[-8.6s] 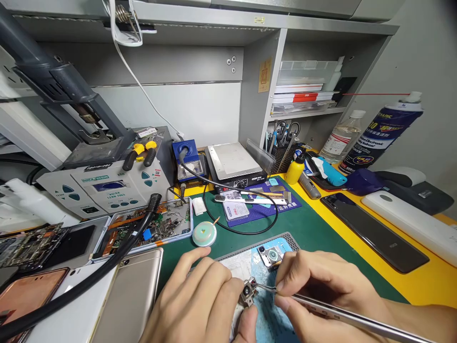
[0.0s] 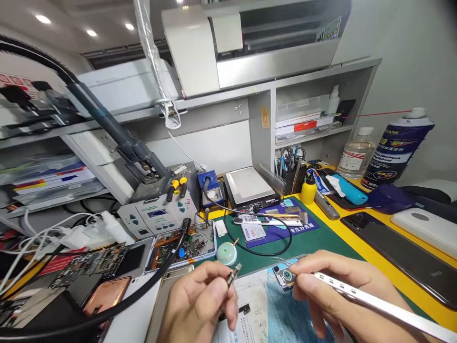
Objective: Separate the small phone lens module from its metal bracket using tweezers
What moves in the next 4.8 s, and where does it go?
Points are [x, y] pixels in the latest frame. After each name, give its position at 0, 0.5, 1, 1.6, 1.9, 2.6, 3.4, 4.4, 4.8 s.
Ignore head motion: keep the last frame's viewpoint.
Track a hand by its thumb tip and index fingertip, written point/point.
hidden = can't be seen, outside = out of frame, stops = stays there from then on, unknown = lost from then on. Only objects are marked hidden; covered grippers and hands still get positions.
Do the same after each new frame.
phone lens module in metal bracket: hidden [230, 283] [250, 301] [249, 296] [262, 302] [258, 295] [260, 310] stops
silver metal tweezers: [361, 296] [379, 290] [368, 311] [354, 311] [336, 290] [377, 281] [330, 291] [314, 331] [312, 330]
right hand: [293, 273]/[289, 287] [291, 259]/[279, 247] [269, 285]/[261, 254] [282, 328]/[272, 292] [275, 314]/[266, 286] [285, 254]/[275, 238] [275, 282]/[278, 286] [292, 327]/[283, 327] [292, 333]/[284, 333]

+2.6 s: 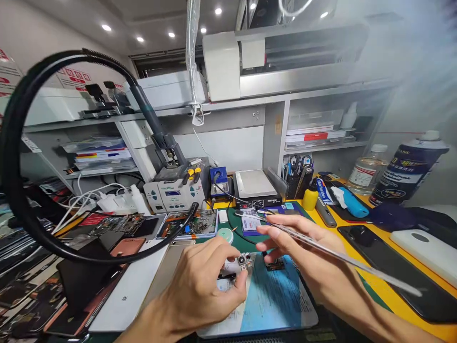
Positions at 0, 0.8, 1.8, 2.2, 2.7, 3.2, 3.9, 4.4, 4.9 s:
phone lens module in metal bracket: [244, 261] [245, 278] stops
silver metal tweezers: [336, 254] [301, 264] [285, 297] [283, 297] [277, 291] [278, 293] [284, 297] [279, 296] [278, 296]
left hand: [239, 270]/[241, 262] [238, 283]/[239, 278] [235, 280]/[239, 277] [235, 281]/[239, 278] [235, 277]/[240, 276] [236, 279]/[241, 278] [237, 279]/[241, 279] [238, 281]/[239, 273] [237, 280]/[238, 278]
right hand: [268, 227]/[265, 220] [259, 255]/[262, 260] [268, 296]/[260, 288] [268, 300]/[260, 293] [264, 293]/[252, 286] [263, 291]/[252, 287] [263, 300]/[254, 295] [266, 296]/[257, 292] [267, 299]/[261, 293]

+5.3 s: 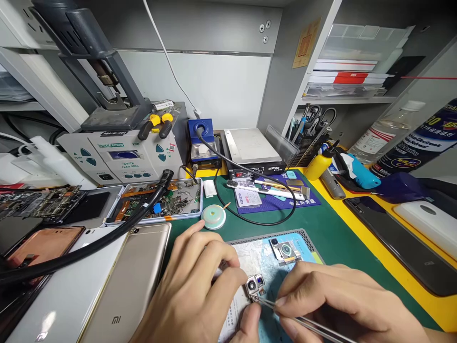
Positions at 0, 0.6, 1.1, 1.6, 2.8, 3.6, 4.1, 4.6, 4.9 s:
silver metal tweezers: [308, 322] [316, 322] [321, 322] [327, 322] [332, 319] [331, 322] [329, 324] [328, 330] [330, 329]
right hand: [282, 315]/[283, 324] [285, 311]/[293, 319] [285, 311]/[291, 318] [284, 304]/[288, 309] [283, 302]/[286, 309] [278, 302]/[281, 311] [278, 311]/[285, 321] [271, 320]/[283, 320] [258, 317]/[277, 309]

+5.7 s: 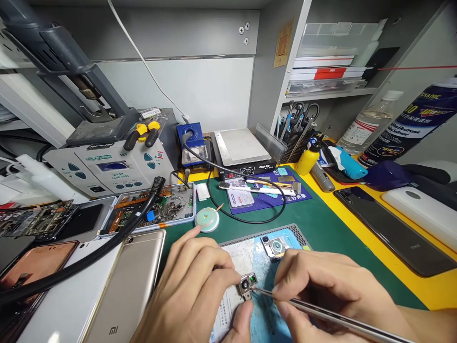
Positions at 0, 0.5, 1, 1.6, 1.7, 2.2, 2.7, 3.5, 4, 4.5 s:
silver metal tweezers: [330, 315] [332, 313] [336, 313] [329, 313] [328, 311] [319, 312] [319, 313] [322, 318] [327, 316] [332, 316]
right hand: [279, 303]/[283, 317] [277, 299]/[286, 313] [276, 292]/[279, 301] [271, 291]/[274, 303] [271, 292]/[272, 301] [269, 294]/[268, 301] [270, 300]/[272, 308] [273, 303]/[278, 312] [276, 305]/[280, 314] [275, 298]/[279, 311]

